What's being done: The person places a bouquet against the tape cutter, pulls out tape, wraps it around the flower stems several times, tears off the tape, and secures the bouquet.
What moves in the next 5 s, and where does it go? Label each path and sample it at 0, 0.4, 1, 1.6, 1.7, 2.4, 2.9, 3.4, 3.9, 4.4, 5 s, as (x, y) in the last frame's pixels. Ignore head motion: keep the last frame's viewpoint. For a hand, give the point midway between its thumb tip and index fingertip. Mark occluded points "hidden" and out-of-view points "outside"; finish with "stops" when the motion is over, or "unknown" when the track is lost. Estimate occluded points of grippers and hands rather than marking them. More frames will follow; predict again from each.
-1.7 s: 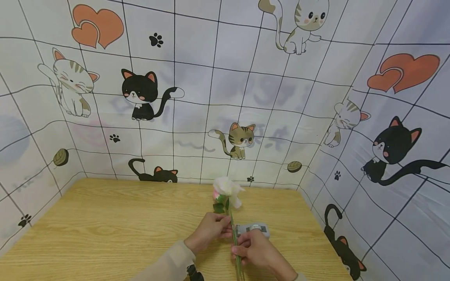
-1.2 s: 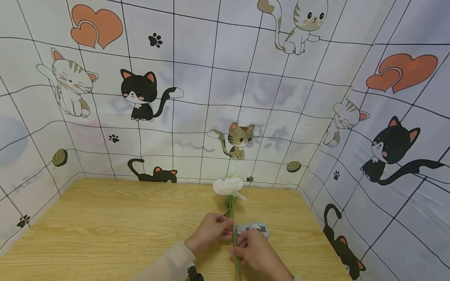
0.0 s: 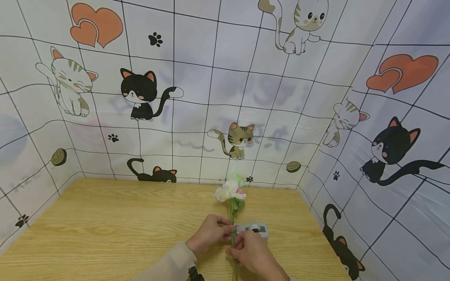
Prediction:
bouquet of white, pink and green flowers: (233, 211) (233, 211) (232, 212) (233, 212) (233, 211) (232, 212) (231, 211) (230, 211) (224, 209) (220, 206) (215, 204)
left hand: (236, 227) (236, 227) (236, 228) (236, 228) (236, 228) (235, 228) (234, 229) (233, 229) (230, 231) (226, 228) (222, 228)
right hand: (232, 250) (231, 253) (233, 257) (233, 257) (233, 258) (232, 259) (231, 258) (231, 257) (230, 258) (226, 256) (222, 259)

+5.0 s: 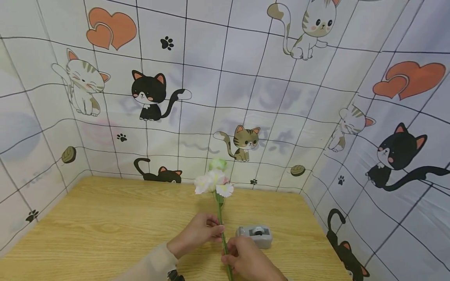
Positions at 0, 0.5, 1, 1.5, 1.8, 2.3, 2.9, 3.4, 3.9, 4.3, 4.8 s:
bouquet of white, pink and green flowers: (220, 205) (217, 202) (216, 201) (212, 200) (210, 199) stops
left hand: (227, 229) (224, 226) (223, 225) (221, 223) (219, 222) (219, 222) (220, 222) (220, 221) (221, 218) (221, 220) (221, 223)
right hand: (227, 260) (224, 257) (222, 258) (219, 256) (216, 254) (216, 257) (217, 257) (215, 254) (214, 247) (213, 242) (214, 246)

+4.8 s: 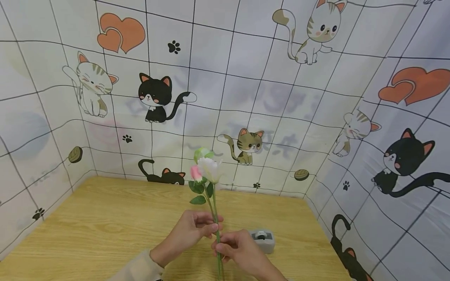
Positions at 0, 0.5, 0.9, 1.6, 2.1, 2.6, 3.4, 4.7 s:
bouquet of white, pink and green flowers: (212, 198) (215, 198) (215, 198) (213, 199) (214, 200) (213, 200) (211, 203) (191, 209)
left hand: (224, 225) (224, 220) (224, 220) (222, 223) (222, 224) (220, 223) (218, 230) (191, 230)
right hand: (216, 248) (219, 245) (217, 245) (215, 247) (216, 250) (216, 248) (214, 248) (228, 243)

